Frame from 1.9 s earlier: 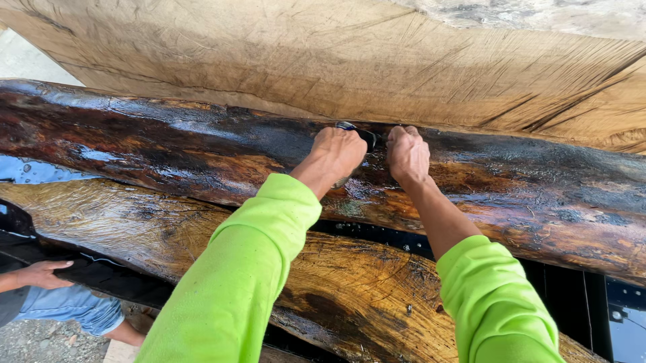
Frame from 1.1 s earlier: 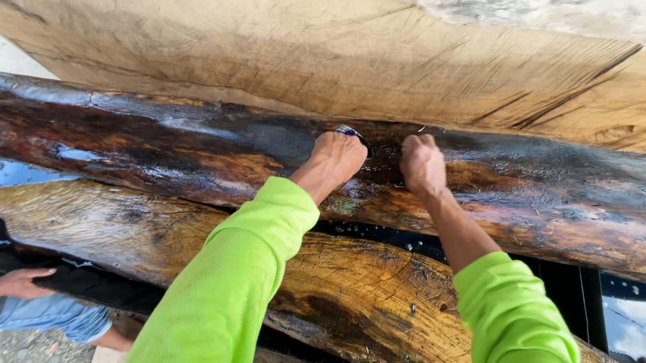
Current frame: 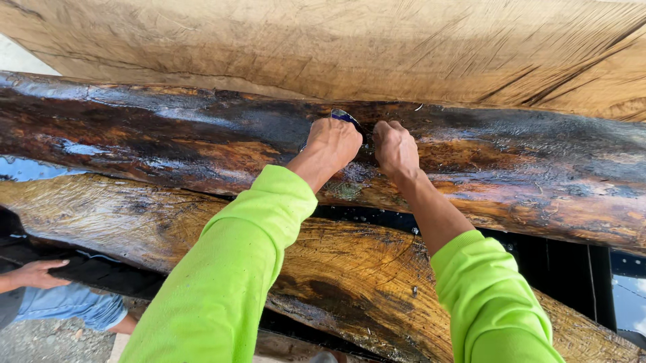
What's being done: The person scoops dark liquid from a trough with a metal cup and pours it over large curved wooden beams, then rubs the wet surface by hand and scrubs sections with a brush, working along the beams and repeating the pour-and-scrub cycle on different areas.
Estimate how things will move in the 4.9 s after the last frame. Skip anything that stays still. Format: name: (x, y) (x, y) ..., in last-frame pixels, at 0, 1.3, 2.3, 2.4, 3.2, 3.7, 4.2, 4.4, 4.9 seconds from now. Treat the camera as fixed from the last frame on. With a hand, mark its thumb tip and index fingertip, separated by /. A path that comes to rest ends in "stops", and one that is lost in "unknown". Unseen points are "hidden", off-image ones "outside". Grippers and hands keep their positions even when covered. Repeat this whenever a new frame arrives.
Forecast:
metal can with blue interior: (346, 125) (343, 155) (347, 197) (332, 212) (363, 310) (365, 305) (361, 312) (368, 312) (349, 310)
small thin metal nail: hidden hidden hidden hidden hidden (412, 287) (425, 313) (431, 325) hidden
left hand: (342, 146)/(343, 147) (341, 183)/(340, 179) (331, 216)/(334, 214) (314, 232)/(322, 222) (356, 330)/(353, 331) (364, 327)/(360, 334) (366, 330)/(364, 332) (376, 332)/(370, 334) (364, 329)/(358, 331)
right hand: (377, 135)/(377, 132) (398, 172)/(397, 169) (444, 210)/(441, 221) (439, 235)/(439, 240) (422, 309)/(425, 313) (404, 303)/(402, 292) (429, 309)/(429, 309) (439, 330)/(439, 330) (434, 347)/(436, 345)

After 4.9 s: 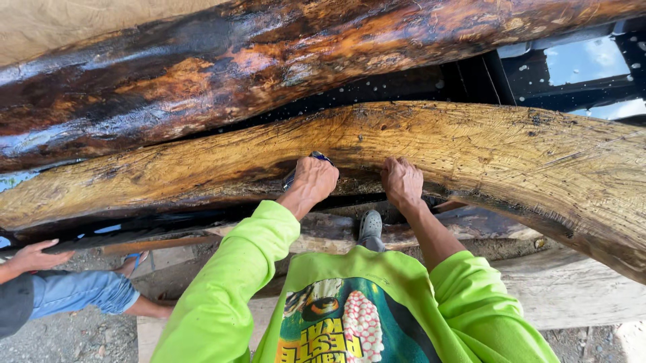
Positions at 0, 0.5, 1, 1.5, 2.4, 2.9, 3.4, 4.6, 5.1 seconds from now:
metal can with blue interior: (311, 166) (342, 156) (402, 145) (368, 144) (397, 230) outside outside outside outside
left hand: (327, 176)/(324, 182) (372, 166)/(367, 170) (435, 163)/(430, 157) (368, 160)/(364, 159) (395, 251)/(387, 247) outside outside outside outside
right hand: (385, 168)/(387, 168) (401, 163)/(404, 158) (445, 164)/(451, 157) (454, 167)/(459, 168) (597, 221)/(605, 221) outside outside outside outside

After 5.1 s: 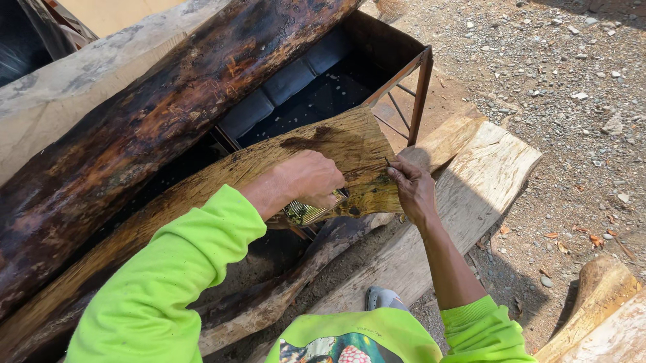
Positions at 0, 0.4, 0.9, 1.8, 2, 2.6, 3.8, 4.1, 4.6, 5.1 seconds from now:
metal can with blue interior: (311, 206) (348, 197) (278, 222) (317, 203) (295, 215) (341, 166) (343, 139) (302, 167) (292, 175) (241, 198)
left hand: (328, 196)/(323, 188) (369, 187)/(361, 180) (288, 209)/(281, 205) (320, 193)/(314, 189) (306, 199)/(297, 198) (345, 161)/(341, 158) (336, 150)/(329, 148) (320, 182)/(308, 182) (326, 194)/(321, 189) (276, 207)/(271, 202)
right hand: (389, 169)/(389, 163) (389, 172)/(386, 164) (392, 174)/(392, 166) (386, 162)/(387, 161) (384, 163)/(386, 162) (385, 159)/(388, 156) (386, 161)/(389, 158) (383, 163)/(385, 158) (354, 176)/(351, 169) (315, 190)/(307, 180)

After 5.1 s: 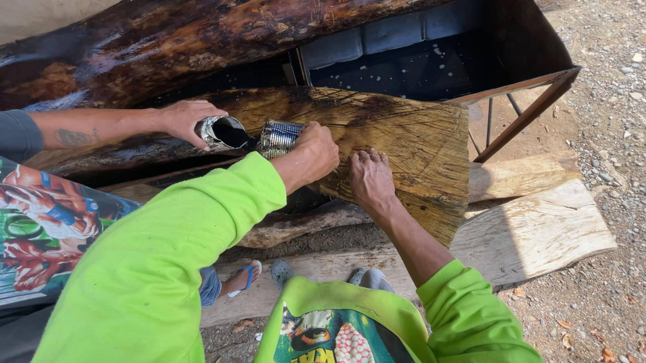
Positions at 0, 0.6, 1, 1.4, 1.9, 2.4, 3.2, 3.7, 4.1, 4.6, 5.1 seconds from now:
metal can with blue interior: (286, 141) (304, 117) (354, 126) (403, 107) (489, 76) (570, 62) (500, 41) (465, 47) (490, 38) (488, 75) (506, 33)
small thin metal nail: hidden (451, 143) (600, 256) (645, 325) outside hidden hidden hidden outside hidden hidden
left hand: (314, 168)/(312, 160) (308, 146)/(298, 142) (351, 154)/(342, 149) (416, 133)/(399, 127) (511, 105)/(483, 99) (593, 79)/(566, 78) (517, 50)/(505, 54) (480, 53)/(471, 54) (507, 41)/(494, 47) (494, 69)/(482, 72) (513, 26)/(491, 35)
right hand: (360, 168)/(358, 154) (453, 148)/(458, 154) (594, 259)/(591, 266) (636, 322)/(627, 330) outside outside (599, 103)/(599, 111) (610, 55)/(605, 63) outside outside outside

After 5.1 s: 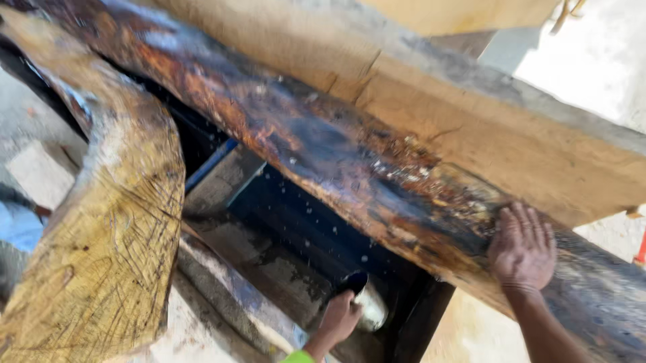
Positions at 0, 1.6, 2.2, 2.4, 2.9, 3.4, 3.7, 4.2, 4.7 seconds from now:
metal can with blue interior: (362, 300) (301, 220) (288, 269) (278, 263) (263, 214) (245, 233) (259, 224) (323, 156) (330, 154)
left hand: (369, 302)/(357, 287) (306, 229)/(303, 227) (286, 283)/(282, 278) (277, 277)/(272, 271) (265, 227)/(261, 225) (247, 250)/(243, 248) (257, 236)/(253, 233) (315, 161)/(316, 163) (344, 140)/(341, 140)
right hand: (503, 221)/(506, 209) (510, 228)/(510, 215) (507, 232)/(508, 228) (505, 227)/(508, 220) (505, 225)/(512, 217) (496, 223)/(497, 204) (400, 185)/(416, 176) (376, 147)/(374, 135) (375, 157)/(373, 133)

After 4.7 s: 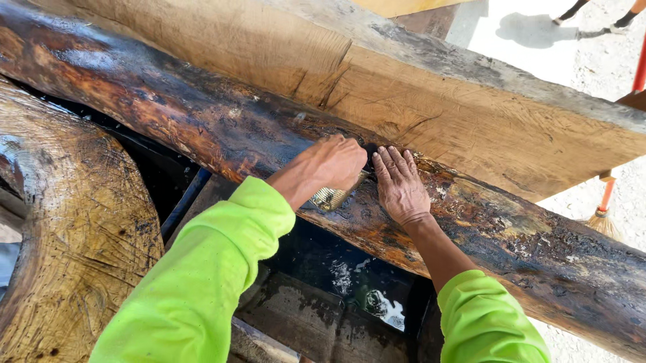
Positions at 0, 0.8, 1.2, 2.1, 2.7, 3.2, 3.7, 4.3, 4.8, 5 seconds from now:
metal can with blue interior: (335, 187) (260, 163) (240, 140) (239, 156) (243, 121) (242, 139) (250, 117) (269, 157) (290, 200) (301, 205)
left hand: (349, 169)/(344, 168) (272, 141)/(268, 142) (232, 131)/(231, 132) (240, 152)/(238, 150) (235, 127)/(234, 127) (236, 138)/(234, 140) (241, 128)/(240, 127) (261, 166)/(257, 170) (283, 208)/(280, 210) (297, 215)/(294, 216)
right hand: (382, 178)/(377, 153) (381, 178)/(376, 156) (380, 178)/(375, 156) (379, 179)/(376, 157) (378, 179)/(376, 156) (378, 179)/(375, 156) (379, 177)/(376, 156) (380, 177)/(376, 156) (389, 180)/(384, 163) (413, 196)/(408, 180)

